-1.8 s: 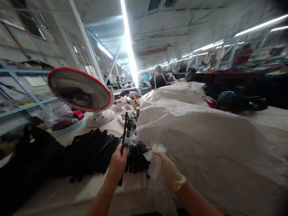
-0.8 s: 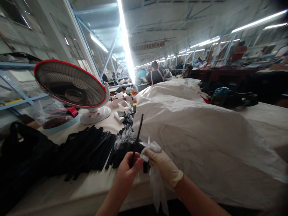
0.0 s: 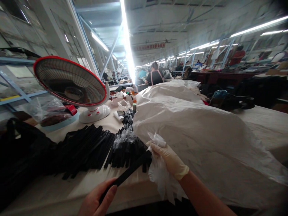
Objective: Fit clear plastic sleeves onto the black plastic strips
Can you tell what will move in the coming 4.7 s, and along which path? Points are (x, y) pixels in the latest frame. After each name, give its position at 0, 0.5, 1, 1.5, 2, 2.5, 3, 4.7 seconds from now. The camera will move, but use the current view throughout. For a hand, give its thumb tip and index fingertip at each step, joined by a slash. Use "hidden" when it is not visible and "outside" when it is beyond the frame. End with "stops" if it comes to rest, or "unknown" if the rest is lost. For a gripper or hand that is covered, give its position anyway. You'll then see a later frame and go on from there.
bunch of clear plastic sleeves: (158, 165) (153, 183) (155, 165) (154, 177) (151, 169) (156, 160) (152, 164) (156, 161)
black plastic strip: (128, 172) (137, 164) (144, 156) (144, 159) (120, 132) hidden hidden hidden
left hand: (114, 188)/(118, 182) (128, 175)/(127, 167) (132, 173)/(130, 163) (133, 176)/(133, 182) (117, 143)/(117, 138) (142, 139)/(140, 144) (110, 150)/(111, 151) (112, 186)/(110, 187)
right hand: (151, 143)/(149, 144) (138, 160)/(137, 157) (139, 162)/(138, 162) (146, 150)/(142, 154) (147, 144)/(145, 143) (153, 136)/(151, 137) (144, 146)/(143, 148) (150, 140)/(149, 139)

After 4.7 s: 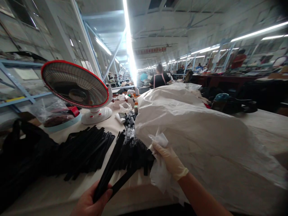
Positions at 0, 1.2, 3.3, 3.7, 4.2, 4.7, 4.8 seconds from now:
bunch of clear plastic sleeves: (159, 163) (150, 168) (151, 170) (152, 165) (154, 166) (162, 161) (161, 166)
small bunch of black plastic strips: (112, 171) (119, 131) (140, 157) (141, 160) (121, 127) (145, 139) (153, 143)
left hand: (115, 187)/(113, 189) (125, 142)/(124, 142) (136, 175)/(131, 167) (136, 177)/(131, 172) (126, 142)/(125, 142) unknown
right hand: (153, 142)/(152, 141) (147, 147)/(145, 147) (144, 163)/(141, 167) (147, 152)/(143, 155) (150, 146)/(148, 146) (161, 139)/(157, 147) (158, 140)/(155, 147)

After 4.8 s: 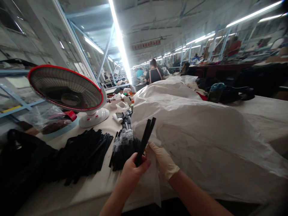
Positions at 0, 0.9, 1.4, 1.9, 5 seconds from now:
bunch of clear plastic sleeves: (153, 165) (139, 181) (158, 161) (155, 162) (155, 158)
small bunch of black plastic strips: (145, 142) (125, 130) (130, 147) (137, 167) (135, 176)
left hand: (146, 158)/(143, 161) (134, 144)/(131, 147) unknown
right hand: (148, 139)/(147, 147) (132, 211)/(130, 208) (154, 132)/(154, 140) (147, 137)/(148, 145) (144, 152)/(146, 157)

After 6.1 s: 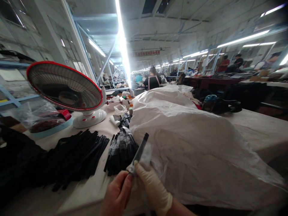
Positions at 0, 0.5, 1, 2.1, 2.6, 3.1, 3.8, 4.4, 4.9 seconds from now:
bunch of clear plastic sleeves: (145, 171) (153, 173) (162, 162) (148, 179) (125, 183) (140, 160) (147, 164) (150, 181) (150, 170)
small bunch of black plastic strips: (139, 155) (128, 137) hidden hidden hidden hidden hidden hidden hidden
black plastic strip: hidden hidden hidden hidden hidden hidden (124, 180) (142, 170) (121, 143)
left hand: (130, 178)/(130, 189) (127, 147)/(128, 153) unknown
right hand: (142, 156)/(137, 160) (144, 146)/(142, 152) (157, 146)/(153, 145) (148, 150)/(141, 154) unknown

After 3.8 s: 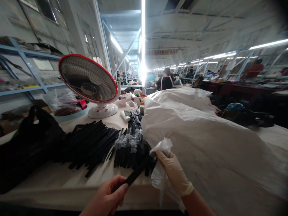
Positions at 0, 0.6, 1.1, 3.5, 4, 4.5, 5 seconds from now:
bunch of clear plastic sleeves: (161, 162) (164, 179) (163, 169) (176, 166) outside (152, 203) (143, 156)
black plastic strip: (136, 172) (155, 167) (135, 137) hidden hidden hidden hidden
black plastic strip: hidden hidden hidden hidden (171, 188) (150, 176) (141, 132)
black plastic strip: hidden hidden hidden hidden (145, 183) (131, 175) hidden
left hand: (130, 182)/(129, 188) (139, 179)/(139, 177) (134, 144)/(133, 140) unknown
right hand: (156, 149)/(156, 155) (152, 163)/(146, 167) (156, 153)/(151, 152) (173, 153)/(172, 160) (176, 203)/(157, 204) (141, 191)/(132, 188) (135, 130)/(135, 132)

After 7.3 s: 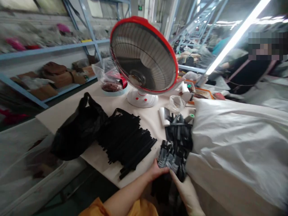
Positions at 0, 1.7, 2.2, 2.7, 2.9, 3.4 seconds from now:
bundle of sleeved black strips: (167, 168) (64, 140) (73, 127) (76, 124) (79, 122) (76, 119)
black plastic bag: (79, 129) (79, 129) (79, 129) (79, 129) (79, 129) (69, 122)
left hand: (169, 171)/(162, 159) (49, 136)/(58, 134) unknown
right hand: (173, 173)/(174, 167) (54, 139)/(68, 131) (68, 115)/(71, 121) (75, 113)/(75, 120) (74, 109)/(82, 116) (77, 80)/(81, 81)

